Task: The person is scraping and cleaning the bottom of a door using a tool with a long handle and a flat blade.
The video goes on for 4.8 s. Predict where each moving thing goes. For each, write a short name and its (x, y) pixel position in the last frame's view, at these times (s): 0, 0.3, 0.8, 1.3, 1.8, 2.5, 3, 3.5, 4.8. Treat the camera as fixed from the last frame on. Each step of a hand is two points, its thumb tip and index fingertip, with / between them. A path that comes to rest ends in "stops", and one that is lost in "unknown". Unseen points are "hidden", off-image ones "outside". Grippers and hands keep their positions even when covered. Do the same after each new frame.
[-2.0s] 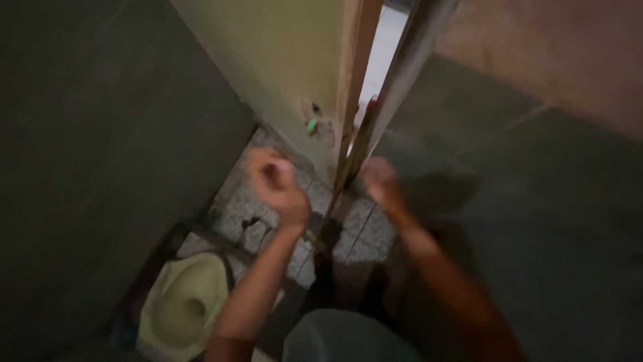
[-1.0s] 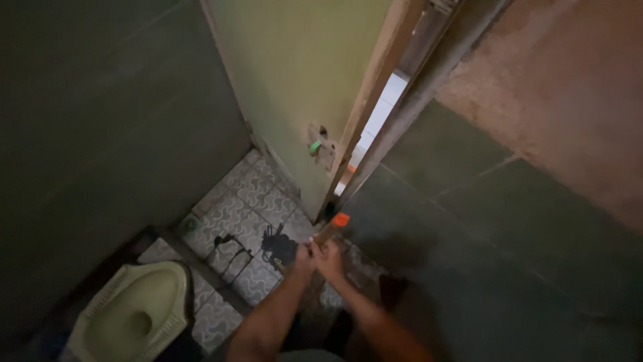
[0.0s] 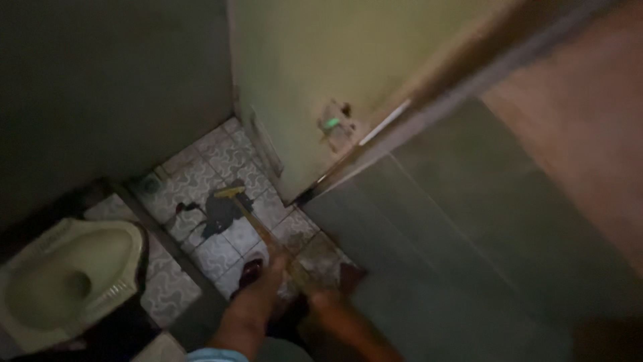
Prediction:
wooden-handled mop with grey cloth head: (258, 228) (254, 212) (267, 216) (283, 213) (241, 191) (284, 240) (253, 238) (266, 259) (274, 260)
left hand: (287, 238)/(288, 241) (278, 228)/(276, 233) (307, 232)/(301, 231) (324, 238)/(317, 229) (266, 219)/(252, 215) (302, 266)/(304, 257) (272, 263)/(275, 241) (279, 295)/(286, 283) (285, 264)/(291, 252)
right hand: (310, 301)/(310, 295) (283, 290)/(284, 285) (309, 270)/(310, 268) (337, 269)/(339, 270) (263, 241)/(264, 246) (309, 304)/(310, 296) (266, 292)/(268, 278) (292, 332)/(290, 321) (286, 283)/(285, 285)

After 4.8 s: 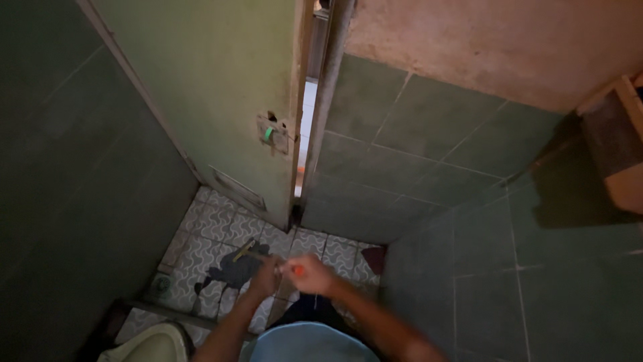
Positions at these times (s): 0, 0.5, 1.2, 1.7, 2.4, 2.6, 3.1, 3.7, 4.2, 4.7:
wooden-handled mop with grey cloth head: (265, 259) (271, 263) (247, 230) (270, 245) (262, 243) (270, 248) (272, 248) (245, 238) (279, 250) (258, 257)
left hand: (283, 266)/(283, 254) (298, 279)/(298, 277) (274, 250)/(276, 244) (304, 266)/(308, 261) (285, 262)/(286, 249) (295, 267)/(294, 253) (305, 279)/(310, 267) (273, 255)/(273, 245) (321, 266)/(318, 263) (296, 274)/(292, 266)
right hand: (285, 272)/(286, 275) (308, 287)/(307, 289) (297, 261)/(297, 262) (321, 267)/(321, 268) (300, 272)/(299, 270) (308, 273)/(310, 269) (331, 282)/(327, 283) (282, 254)/(285, 255) (334, 266)/(336, 269) (307, 274)/(304, 274)

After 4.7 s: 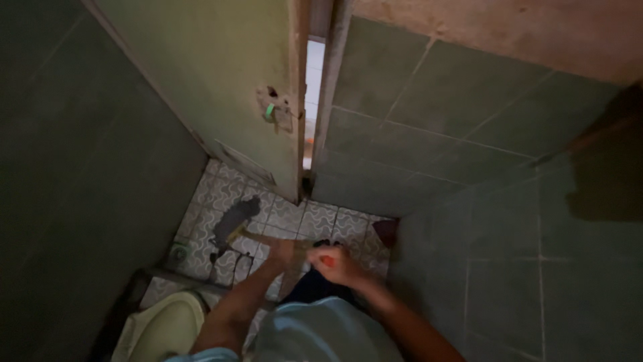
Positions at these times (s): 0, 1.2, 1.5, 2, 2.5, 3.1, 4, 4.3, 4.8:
wooden-handled mop with grey cloth head: (266, 239) (277, 232) (285, 232) (290, 235) (270, 230) (308, 226) (284, 224) (292, 216) (288, 199)
left hand: (305, 254)/(301, 246) (311, 252)/(316, 238) (312, 249)/(317, 239) (313, 252)/(321, 244) (292, 244)/(294, 232) (330, 243)/(334, 240) (307, 229)/(308, 224) (321, 212)/(312, 207) (306, 195)/(300, 195)
right hand: (315, 259)/(312, 259) (314, 255)/(311, 258) (318, 259)/(323, 263) (345, 265)/(342, 267) (310, 257)/(312, 262) (355, 246)/(351, 252) (329, 221)/(326, 232) (322, 199)/(323, 211) (307, 178)/(308, 190)

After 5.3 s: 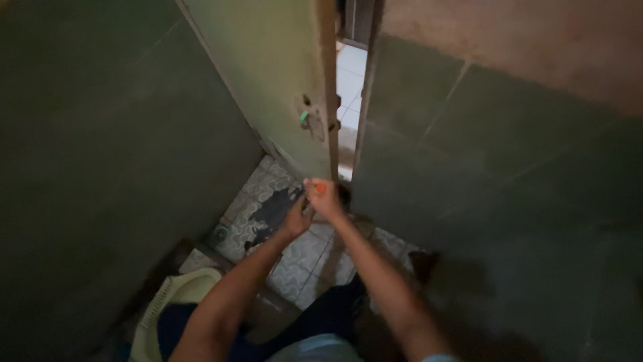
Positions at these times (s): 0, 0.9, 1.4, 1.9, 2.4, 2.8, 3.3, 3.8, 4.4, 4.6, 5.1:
wooden-handled mop with grey cloth head: (302, 204) (263, 197) (244, 174) (220, 187) (212, 219) (234, 246) (270, 264) (287, 264) (301, 261) (301, 270) (318, 295)
left hand: (316, 206)/(310, 192) (277, 204)/(279, 198) (265, 184)/(266, 179) (209, 193)/(204, 178) (195, 202)/(188, 212) (199, 204)/(200, 228) (240, 231)/(238, 229) (252, 258)/(251, 259) (232, 257)/(223, 250) (239, 266)/(228, 261) (250, 301)/(240, 293)
right hand: (306, 181)/(313, 194) (253, 176)/(259, 190) (247, 163)/(248, 173) (224, 165)/(230, 172) (199, 212)/(197, 199) (221, 237)/(225, 236) (252, 251)/(253, 245) (273, 256)/(278, 257) (275, 259)/(280, 251) (286, 262)/(286, 258) (296, 284)/(297, 283)

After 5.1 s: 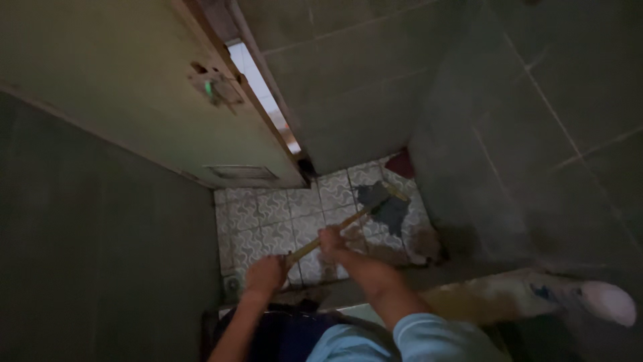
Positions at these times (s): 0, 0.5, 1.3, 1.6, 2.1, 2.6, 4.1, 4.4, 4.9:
wooden-handled mop with grey cloth head: (340, 226) (303, 219) (292, 232) (297, 234) (320, 227) (221, 272) (322, 217) (302, 230) (316, 220)
left hand: (289, 265)/(278, 268) (268, 265)/(257, 276) (239, 283)/(224, 294) (241, 279)/(223, 289) (275, 265)/(267, 269) (182, 336)/(180, 354) (288, 245)/(279, 252) (263, 264)/(254, 270) (289, 253)/(280, 261)
right hand: (319, 238)/(318, 237) (292, 239)/(290, 236) (279, 252)/(277, 250) (282, 254)/(282, 253) (306, 240)/(305, 239) (221, 298)/(212, 296) (317, 228)/(316, 225) (286, 254)/(280, 249) (304, 244)/(305, 243)

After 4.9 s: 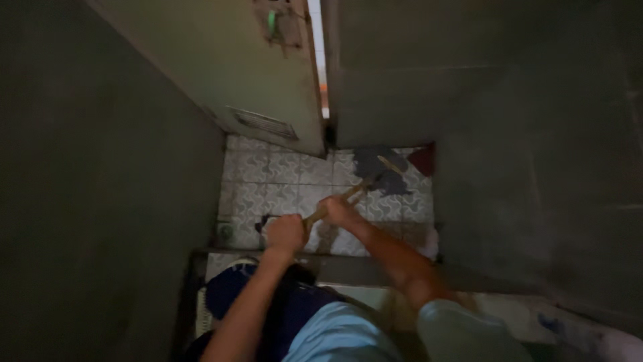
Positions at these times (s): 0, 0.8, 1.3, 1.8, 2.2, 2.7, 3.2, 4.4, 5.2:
wooden-handled mop with grey cloth head: (342, 198) (325, 214) (340, 205) (295, 228) (320, 197) (326, 214) (345, 196) (346, 195) (307, 199)
left hand: (311, 227)/(299, 232) (271, 248)/(258, 250) (298, 235)/(284, 238) (239, 272)/(222, 278) (275, 226)/(263, 233) (274, 259)/(263, 264) (310, 224)/(300, 228) (299, 223)/(289, 225) (259, 227)/(254, 234)
right hand: (323, 219)/(323, 218) (295, 240)/(301, 233) (317, 227)/(319, 223) (272, 258)/(274, 253) (299, 219)/(305, 215) (301, 242)/(304, 237) (323, 214)/(324, 211) (319, 208)/(323, 206) (281, 221)/(291, 217)

